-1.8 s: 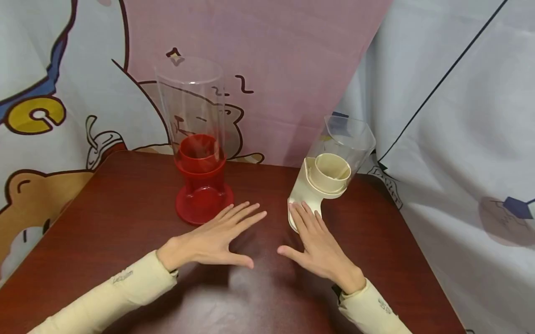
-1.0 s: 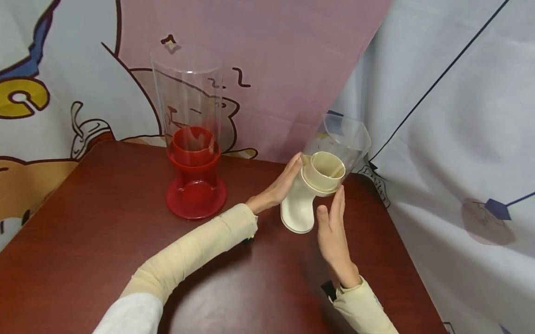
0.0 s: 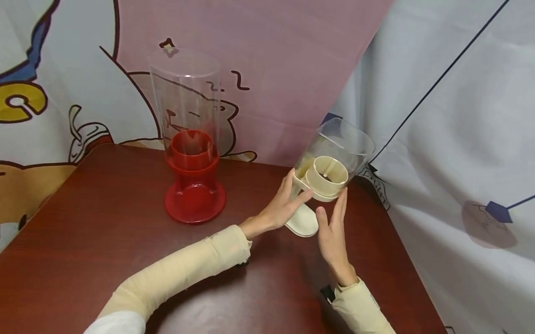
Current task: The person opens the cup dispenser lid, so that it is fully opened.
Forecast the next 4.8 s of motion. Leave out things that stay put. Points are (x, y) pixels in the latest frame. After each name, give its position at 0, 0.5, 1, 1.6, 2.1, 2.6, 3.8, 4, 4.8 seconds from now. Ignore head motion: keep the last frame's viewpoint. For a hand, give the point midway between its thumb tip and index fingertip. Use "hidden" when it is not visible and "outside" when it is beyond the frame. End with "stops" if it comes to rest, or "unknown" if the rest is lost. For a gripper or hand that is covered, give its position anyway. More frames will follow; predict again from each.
cream cup dispenser base: (315, 192) (314, 190) (310, 190) (296, 223) (292, 238) (292, 241) (294, 244) stops
clear squarish dispenser lid: (337, 156) (332, 157) (336, 158) (321, 187) (314, 202) (317, 206) (316, 207) (319, 206) (387, 178)
left hand: (309, 178) (310, 194) (315, 174) (298, 210) (291, 231) stops
right hand: (339, 197) (339, 189) (343, 170) (320, 207) (334, 201) (344, 205) (339, 201) (342, 200) (431, 182)

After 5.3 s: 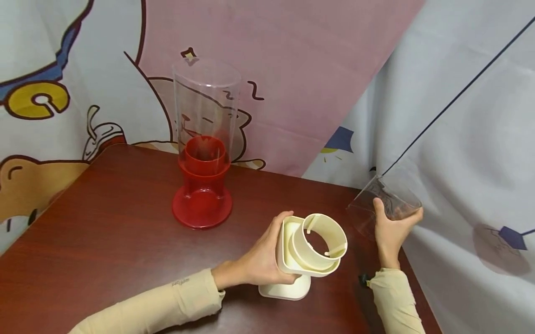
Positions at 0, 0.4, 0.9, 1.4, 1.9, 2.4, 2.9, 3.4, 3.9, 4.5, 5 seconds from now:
cream cup dispenser base: (303, 255) (304, 255) (304, 254) (304, 254) (308, 252) (301, 250) (298, 251) (307, 245) (324, 216) (337, 202) (337, 203)
clear squarish dispenser lid: (385, 206) (374, 213) (367, 213) stops
left hand: (302, 245) (301, 245) (302, 245) (303, 245) (308, 275) (290, 234) (294, 217) (312, 210) (334, 185) (348, 171) (345, 172)
right hand: (406, 202) (389, 207) (384, 211) (399, 209) (341, 216) (342, 238) (351, 217) (344, 213) (361, 190) (374, 177) (380, 179)

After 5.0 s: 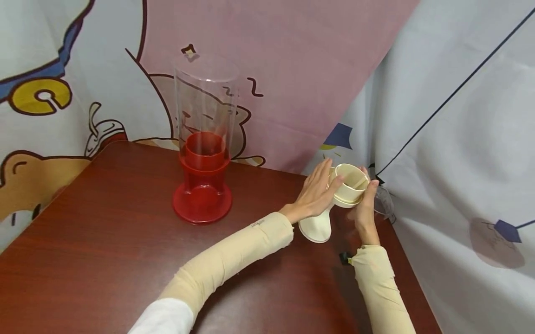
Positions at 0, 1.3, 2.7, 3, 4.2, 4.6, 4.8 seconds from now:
left hand: (343, 167) (288, 199) (194, 192) (175, 176) (179, 158) (190, 152) (191, 160)
right hand: (377, 175) (350, 222) (280, 191) (257, 179) (235, 170) (229, 170) (232, 166)

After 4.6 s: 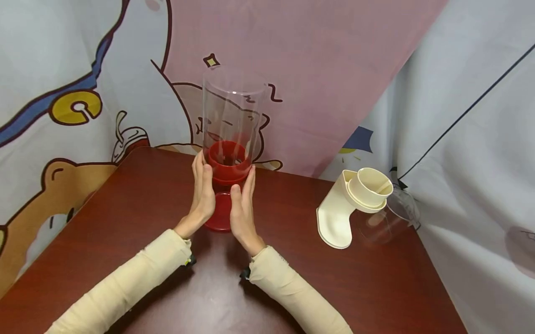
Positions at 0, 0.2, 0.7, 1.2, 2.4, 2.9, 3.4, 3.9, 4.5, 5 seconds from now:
red cup dispenser base: (226, 184) (228, 186) (230, 189) (231, 194) (244, 260) stops
clear cylindrical dispenser lid: (232, 123) (235, 124) (237, 125) (240, 129) (265, 196) (268, 189) (266, 185) (266, 191) (269, 187) (267, 186)
left hand: (212, 157) (214, 165) (210, 159) (217, 157) (229, 225) (242, 244) (246, 246) stops
right hand: (250, 175) (253, 171) (258, 163) (249, 168) (276, 241) (303, 169) (298, 166) (304, 174) (307, 162) (308, 159)

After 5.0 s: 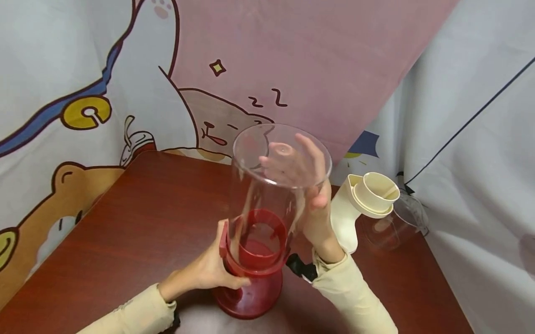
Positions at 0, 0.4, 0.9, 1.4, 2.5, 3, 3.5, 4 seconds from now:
clear cylindrical dispenser lid: (273, 193) (285, 198) (345, 157) (323, 153) (296, 188) stops
right hand: (313, 165) (331, 174) (420, 138) (375, 139) (326, 172) (323, 176) unknown

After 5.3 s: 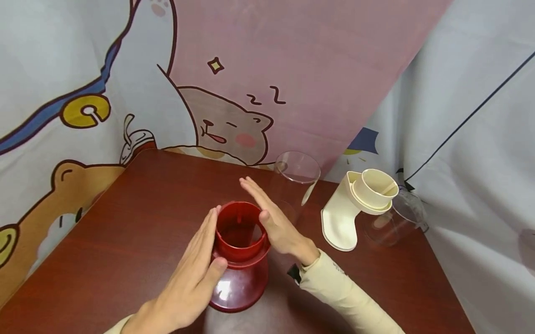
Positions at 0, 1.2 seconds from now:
red cup dispenser base: (240, 256) (224, 204)
left hand: (228, 234) (225, 163)
right hand: (258, 199) (242, 170)

